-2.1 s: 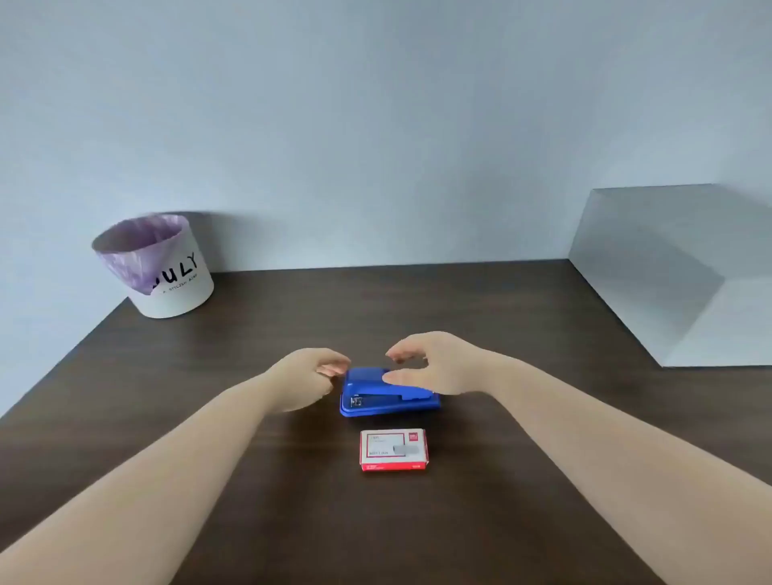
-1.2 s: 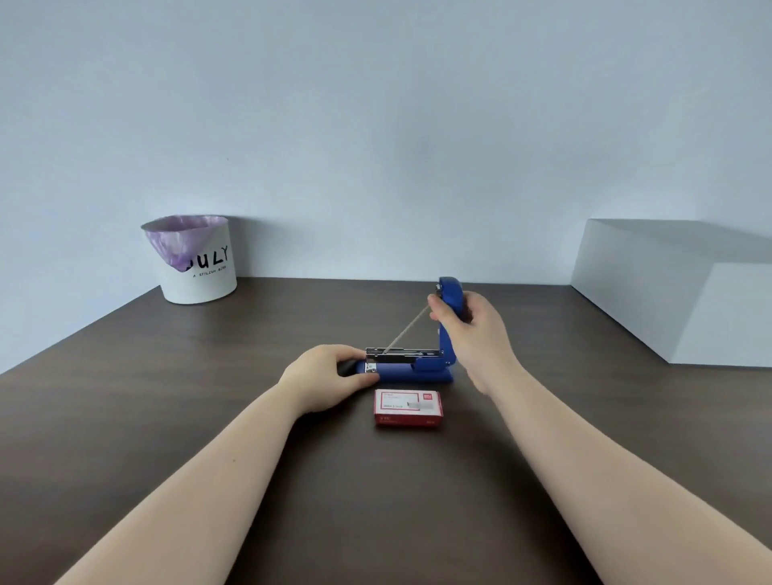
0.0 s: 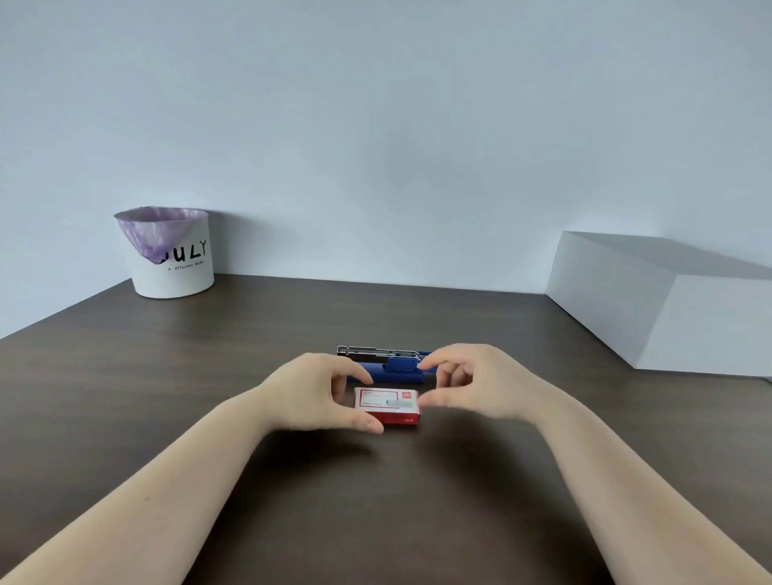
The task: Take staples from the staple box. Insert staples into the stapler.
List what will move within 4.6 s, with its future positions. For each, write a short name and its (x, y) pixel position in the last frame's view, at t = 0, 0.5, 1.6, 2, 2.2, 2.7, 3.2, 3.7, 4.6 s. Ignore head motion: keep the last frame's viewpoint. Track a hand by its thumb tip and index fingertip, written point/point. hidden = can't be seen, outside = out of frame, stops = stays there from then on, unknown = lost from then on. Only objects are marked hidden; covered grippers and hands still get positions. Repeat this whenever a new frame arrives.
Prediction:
red and white staple box: (387, 405) (387, 401) (386, 375) (381, 383) (379, 387) (373, 398) (375, 401) stops
small silver strip of staples: hidden hidden (420, 388) (417, 397) (419, 400) (433, 367) (414, 385) (408, 381) (385, 351)
left hand: (382, 426)/(376, 382) (381, 420)/(375, 387) (380, 383)/(376, 357) (377, 393)/(370, 366) (373, 399)/(371, 370) (364, 415)/(360, 385) (368, 414)/(364, 386) (373, 420)/(368, 391) (327, 364)/(333, 342)
right hand: (418, 399)/(416, 370) (410, 421)/(411, 393) (428, 410)/(425, 386) (421, 394)/(411, 386) (418, 400)/(409, 393) (434, 372)/(440, 370) (416, 398)/(418, 387) (411, 388)/(412, 383) (391, 344)/(386, 343)

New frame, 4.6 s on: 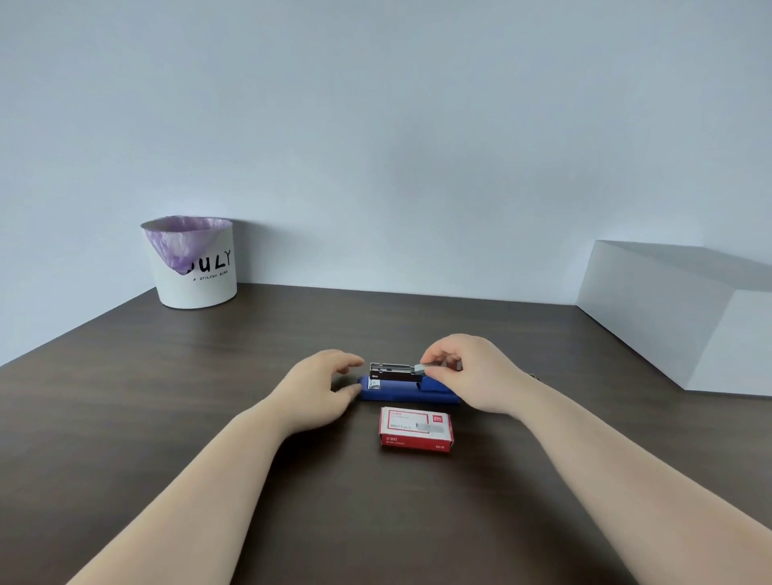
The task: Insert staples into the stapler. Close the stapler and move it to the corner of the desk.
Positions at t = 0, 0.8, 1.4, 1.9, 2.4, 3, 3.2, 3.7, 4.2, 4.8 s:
blue stapler: (408, 385) (404, 384) (404, 385) (403, 385) (401, 385) (417, 384) (419, 384) (411, 376) (412, 377) (526, 349)
small silver strip of staples: (420, 369) (412, 368) (401, 367) (409, 369) (401, 367) hidden hidden hidden hidden hidden
left hand: (359, 383)/(363, 358) (371, 387)/(377, 364) (370, 389)/(374, 365) (370, 390)/(374, 366) (371, 389)/(372, 366) (370, 389)/(370, 367) (370, 389)/(369, 367) (371, 388)/(368, 367) (371, 388)/(368, 368) (450, 332)/(443, 342)
right hand: (427, 362)/(420, 360) (417, 362)/(413, 364) (408, 369)/(399, 363) (422, 364)/(419, 377) (410, 364)/(412, 374) (474, 391)/(481, 373) (474, 365)/(467, 324) (406, 368)/(392, 319) (436, 382)/(435, 361) (532, 360)/(541, 363)

